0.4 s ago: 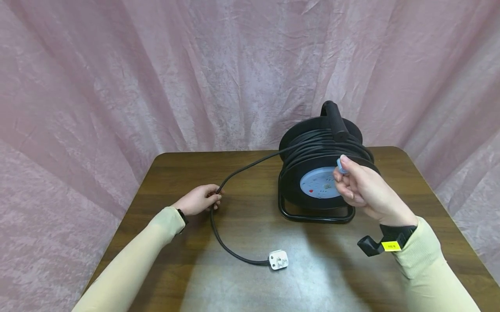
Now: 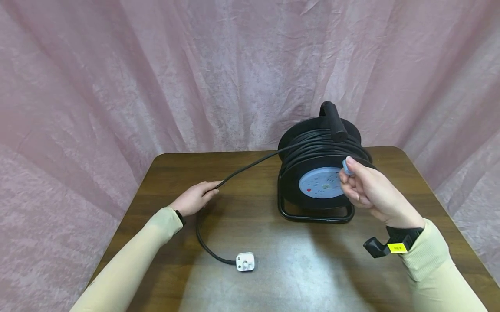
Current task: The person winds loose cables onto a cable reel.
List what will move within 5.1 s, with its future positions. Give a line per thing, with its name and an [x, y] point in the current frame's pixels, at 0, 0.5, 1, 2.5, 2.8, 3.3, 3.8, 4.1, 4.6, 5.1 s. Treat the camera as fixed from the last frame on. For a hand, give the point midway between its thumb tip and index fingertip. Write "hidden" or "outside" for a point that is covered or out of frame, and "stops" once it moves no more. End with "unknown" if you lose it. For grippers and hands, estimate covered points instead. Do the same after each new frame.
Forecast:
black cable with white plug: [205, 199] [217, 194] [224, 186] [223, 193] [224, 191] [225, 189] [226, 187] [228, 184] [232, 184] [237, 180]
left hand: [219, 186] [217, 196] [220, 189] [212, 203] [212, 204] [210, 203] [210, 201] [212, 197] [217, 195] [223, 191]
right hand: [343, 173] [353, 176] [360, 180] [363, 196] [359, 201] [351, 204] [346, 209] [344, 212] [337, 214] [327, 216]

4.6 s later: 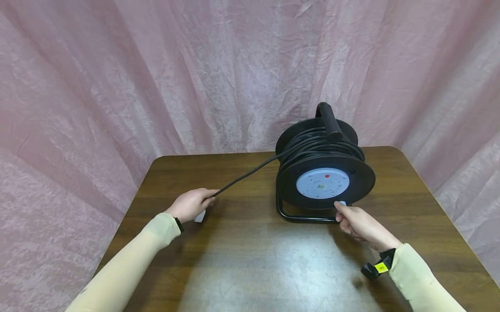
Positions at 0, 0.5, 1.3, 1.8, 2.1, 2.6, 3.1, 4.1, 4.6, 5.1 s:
black cable with white plug: [230, 185] [235, 181] [241, 181] [245, 176] [248, 174] [252, 167] [257, 165] [272, 184] [273, 179] hidden
left hand: [216, 196] [222, 192] [231, 188] [236, 182] [241, 179] [246, 173] [251, 176] [269, 182] [267, 178] unknown
right hand: [334, 214] [325, 216] [311, 216] [303, 216] [298, 216] [293, 214] [288, 212] [277, 204] [274, 199] unknown

